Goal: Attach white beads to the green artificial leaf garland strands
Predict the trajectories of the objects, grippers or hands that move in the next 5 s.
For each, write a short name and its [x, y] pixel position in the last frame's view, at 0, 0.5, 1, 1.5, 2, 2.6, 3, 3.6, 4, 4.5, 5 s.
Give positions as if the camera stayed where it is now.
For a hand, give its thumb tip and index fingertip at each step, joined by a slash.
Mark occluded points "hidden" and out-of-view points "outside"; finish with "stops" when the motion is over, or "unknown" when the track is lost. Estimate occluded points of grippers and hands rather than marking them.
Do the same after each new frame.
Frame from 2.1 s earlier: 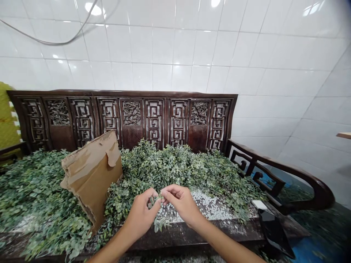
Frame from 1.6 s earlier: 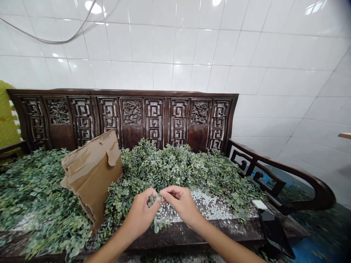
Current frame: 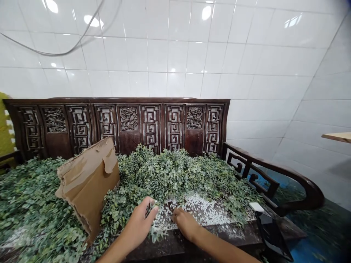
green artificial leaf sprig: [155, 221] [155, 215] [155, 212] [154, 211] [154, 211] [154, 213] [153, 214] [154, 213] [154, 211] [145, 202] [144, 203]
left hand: [158, 204]/[157, 207] [156, 201]/[153, 211] [156, 203]/[150, 214] [154, 201]/[148, 213] [155, 202]/[150, 213] [156, 200]/[154, 213] [156, 201]/[151, 216] [157, 201]/[154, 215] [159, 206]/[158, 204] [157, 199]/[152, 204] [156, 201]/[155, 208]
right hand: [178, 221]/[173, 223] [173, 209]/[170, 210] [159, 196]/[158, 198] [159, 198]/[157, 201] [159, 199]/[157, 202] [161, 200]/[158, 203] [161, 203]/[157, 205] [160, 201]/[155, 203] [164, 196]/[160, 199] [182, 227]/[176, 226] [174, 215]/[171, 215]

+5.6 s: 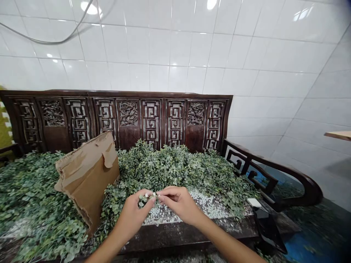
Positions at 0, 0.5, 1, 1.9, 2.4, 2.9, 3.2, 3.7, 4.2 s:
green artificial leaf sprig: [147, 199] [146, 199] [147, 200] [146, 201] [146, 201] [146, 202] [147, 204] [152, 212] [156, 221]
left hand: [155, 196]/[156, 202] [156, 196]/[156, 208] [156, 197]/[154, 211] [155, 198]/[152, 209] [156, 199]/[152, 211] [158, 198]/[152, 206] [159, 202]/[153, 211] [160, 203]/[156, 210] [162, 225]/[159, 228]
right hand: [159, 198]/[154, 197] [160, 198]/[155, 196] [159, 200]/[156, 198] [158, 202]/[157, 202] [157, 204]/[157, 203] [157, 203]/[156, 205] [157, 206]/[156, 207] [160, 213]/[160, 211] [166, 233]/[164, 229]

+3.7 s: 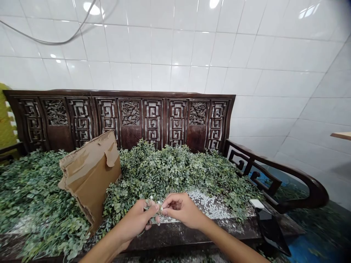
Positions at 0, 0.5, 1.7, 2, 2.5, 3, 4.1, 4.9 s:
green artificial leaf sprig: [154, 211] [158, 221] hidden hidden hidden hidden hidden hidden
green artificial leaf strand: hidden hidden hidden [136, 187] [142, 195] [153, 198] [150, 198] [149, 196]
left hand: [162, 203]/[158, 210] [164, 225]/[160, 227] [143, 186]/[144, 191] [139, 179]/[139, 180] [145, 183]/[142, 186] [152, 191]/[151, 193] [146, 194]/[141, 197] [147, 189]/[147, 191]
right hand: [162, 212]/[161, 210] [167, 233]/[166, 228] [177, 218]/[171, 218] [177, 214]/[171, 212] [167, 201]/[167, 198] [157, 209]/[154, 203] [161, 200]/[157, 195] [157, 195]/[159, 187]

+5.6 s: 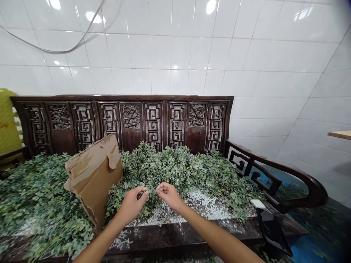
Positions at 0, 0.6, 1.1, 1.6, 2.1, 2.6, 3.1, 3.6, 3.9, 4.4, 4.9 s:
green artificial leaf strand: [150, 201] [149, 208] [152, 208] [154, 211] [154, 212] [153, 213] [142, 218] stops
left hand: [149, 191]/[150, 195] [153, 196]/[150, 201] [157, 199]/[152, 203] [150, 201]/[149, 203] [156, 198]/[156, 205] [154, 191]/[155, 200] [155, 192]/[152, 203] [152, 191]/[149, 203] [152, 192]/[149, 204] stops
right hand: [156, 193]/[157, 191] [155, 197]/[156, 197] [155, 200]/[157, 198] [160, 199]/[161, 199] [155, 199]/[157, 198] [156, 198]/[150, 198] [159, 193]/[155, 196] [154, 190]/[152, 193] stops

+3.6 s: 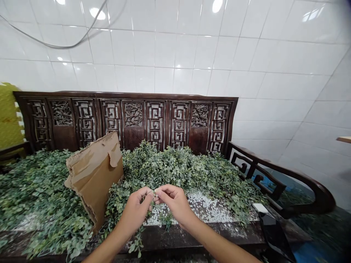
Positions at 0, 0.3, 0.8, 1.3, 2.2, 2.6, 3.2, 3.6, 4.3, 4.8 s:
green artificial leaf strand: [144, 218] [144, 218] [143, 220] [143, 220] [144, 219] [144, 220] [144, 219] [147, 218] [143, 203] [149, 197]
left hand: [154, 192]/[151, 204] [154, 193]/[150, 205] [153, 193]/[148, 205] [153, 194]/[148, 204] [153, 192]/[149, 203] [151, 193]/[147, 203] [152, 193]/[147, 203] [151, 186]/[150, 195] [136, 187]/[135, 184] [150, 200]/[148, 185]
right hand: [156, 191]/[154, 194] [156, 191]/[154, 195] [155, 192]/[152, 196] [154, 192]/[153, 196] [154, 192]/[153, 195] [154, 192]/[153, 195] [153, 193]/[151, 197] [158, 188]/[157, 190] [156, 196]/[155, 202] [155, 191]/[157, 197]

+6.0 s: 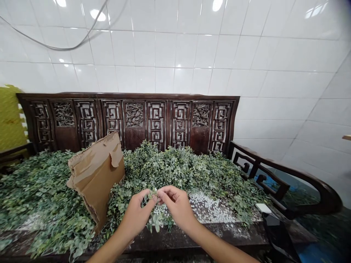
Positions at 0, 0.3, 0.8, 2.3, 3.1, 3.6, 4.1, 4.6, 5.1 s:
green artificial leaf strand: [155, 209] [155, 209] [156, 209] [146, 199] [148, 200] [150, 199] [148, 197] stops
left hand: [157, 196]/[153, 202] [158, 196]/[151, 202] [158, 195]/[154, 201] [154, 187]/[152, 192] [158, 189]/[153, 193] [162, 197]/[159, 200] [159, 197]/[158, 203] stops
right hand: [158, 191]/[156, 196] [158, 192]/[157, 196] [158, 192]/[155, 196] [185, 223]/[182, 224] [165, 195]/[165, 194] [160, 197]/[158, 198] stops

